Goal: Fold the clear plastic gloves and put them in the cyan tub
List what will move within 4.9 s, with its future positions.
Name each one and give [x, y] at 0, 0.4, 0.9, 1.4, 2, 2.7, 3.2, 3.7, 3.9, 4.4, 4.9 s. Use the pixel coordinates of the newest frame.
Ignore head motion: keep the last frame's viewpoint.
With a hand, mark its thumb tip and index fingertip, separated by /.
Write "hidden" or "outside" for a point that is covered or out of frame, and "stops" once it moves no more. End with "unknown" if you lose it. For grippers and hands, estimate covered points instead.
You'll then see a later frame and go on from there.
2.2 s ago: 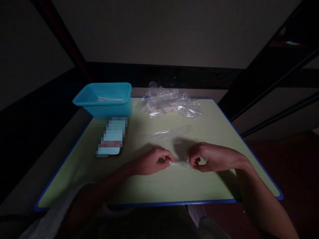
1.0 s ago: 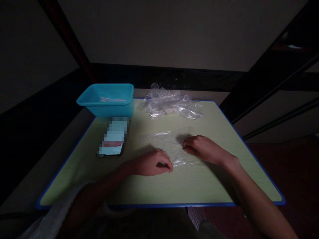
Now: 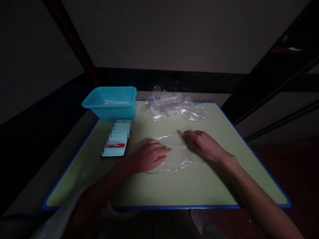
clear plastic glove: [170, 151] [176, 157] [178, 164] [176, 161] [174, 159] [173, 159] [173, 159] [172, 160] [172, 160] [173, 158] [173, 156]
left hand: [166, 157]/[171, 152] [175, 172]/[181, 167] [174, 164]/[180, 148] [163, 147]/[166, 135] [164, 152]/[176, 145] [158, 151]/[169, 141] [151, 151]/[162, 144] [152, 153]/[161, 145] [152, 153]/[161, 146] [148, 157]/[161, 149] [160, 159]/[161, 156]
right hand: [192, 140]/[184, 138] [189, 142]/[177, 135] [193, 141]/[178, 132] [200, 140]/[185, 130] [198, 140]/[183, 133] [187, 145]/[181, 146] [197, 162]/[191, 162] [197, 170]/[188, 167] [200, 177]/[190, 174] [195, 186]/[190, 189] [198, 175]/[194, 178]

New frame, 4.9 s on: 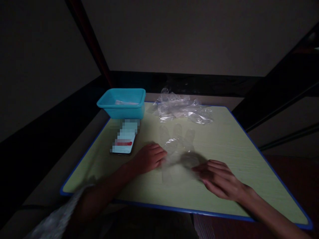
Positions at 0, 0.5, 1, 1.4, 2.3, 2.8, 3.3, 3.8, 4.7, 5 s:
clear plastic glove: [178, 157] [177, 159] [178, 160] [178, 161] [179, 162] [180, 156] [181, 145] [179, 143] [177, 140] [177, 140]
left hand: [165, 160]/[166, 156] [166, 157]/[165, 158] [166, 157]/[165, 157] [165, 157]/[166, 158] [167, 160]/[174, 158] [167, 154]/[173, 153] [170, 144]/[168, 151] [167, 143]/[167, 140] [163, 144]/[161, 130] [162, 145]/[162, 130]
right hand: [202, 179]/[198, 182] [206, 172]/[195, 168] [202, 167]/[191, 163] [201, 168]/[191, 165] [199, 167]/[189, 162] [197, 159]/[193, 162] [193, 146]/[195, 151] [192, 146]/[191, 146] [191, 145]/[192, 137] [190, 146]/[190, 139]

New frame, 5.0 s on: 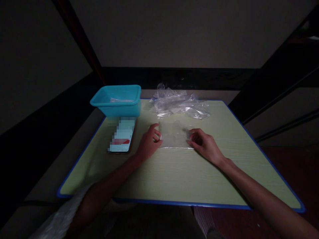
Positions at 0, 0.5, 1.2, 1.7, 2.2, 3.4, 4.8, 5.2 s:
clear plastic glove: [175, 135] [176, 136] [176, 135] [177, 136] [176, 135] [177, 134] [176, 160] [177, 162]
left hand: [161, 141]/[160, 126] [171, 152]/[174, 136] [176, 163]/[176, 141] [173, 157]/[176, 141] [167, 151]/[167, 146] [163, 139]/[167, 140] [163, 140]/[159, 145] [164, 158]/[165, 141]
right hand: [188, 141]/[189, 134] [181, 156]/[179, 136] [179, 165]/[175, 139] [182, 159]/[176, 141] [190, 148]/[185, 148] [196, 141]/[190, 142] [189, 145]/[191, 141] [191, 147]/[195, 144]

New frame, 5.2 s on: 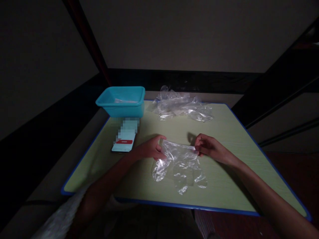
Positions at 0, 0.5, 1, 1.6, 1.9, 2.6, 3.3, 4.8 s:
clear plastic glove: [179, 164] [170, 160] [170, 161] [169, 161] [169, 160] [177, 150] stops
left hand: [166, 159]/[167, 142] [162, 143]/[160, 129] [159, 133]/[158, 126] [156, 131]/[155, 127] [155, 131]/[155, 127] [156, 132]/[157, 128] [163, 146]/[168, 142] [164, 145]/[168, 144]
right hand: [194, 149]/[197, 147] [196, 173]/[190, 172] [186, 166]/[176, 151] [186, 173]/[176, 146] [186, 171]/[177, 146] [194, 168]/[185, 139] [197, 166]/[197, 166] [196, 162]/[191, 163]

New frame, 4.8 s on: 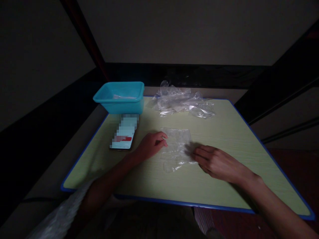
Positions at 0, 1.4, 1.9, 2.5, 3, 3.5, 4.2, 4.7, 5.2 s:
clear plastic glove: [177, 149] [177, 139] [178, 137] [178, 137] [178, 136] [180, 137] [180, 136] [181, 136] [181, 155]
left hand: [163, 142]/[167, 141] [161, 137]/[163, 134] [163, 141]/[162, 131] [160, 140]/[162, 131] [158, 137]/[161, 131] [166, 142]/[171, 139] [172, 149]/[176, 146] stops
right hand: [196, 160]/[192, 160] [194, 140]/[200, 150] [191, 137]/[193, 134] [193, 138]/[188, 131] [180, 153]/[181, 134] [200, 127]/[198, 130] [193, 134]/[194, 136] [194, 134]/[195, 135] [188, 141]/[185, 141]

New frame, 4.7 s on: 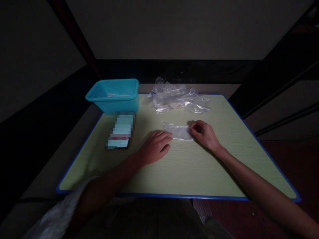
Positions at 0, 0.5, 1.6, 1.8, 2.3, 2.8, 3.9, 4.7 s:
clear plastic glove: [177, 132] [178, 150] [186, 157] [187, 158] [186, 157] stops
left hand: [169, 146]/[173, 142] [169, 144]/[173, 141] [171, 145]/[179, 135] [171, 146]/[179, 135] [173, 148]/[180, 138] [172, 149]/[179, 144] stops
right hand: [190, 129]/[191, 130] [184, 137]/[182, 137] [183, 138]/[184, 138] [184, 138]/[185, 139] [184, 137]/[186, 138] [184, 136]/[186, 138] [189, 125]/[193, 136] [189, 130]/[189, 137]

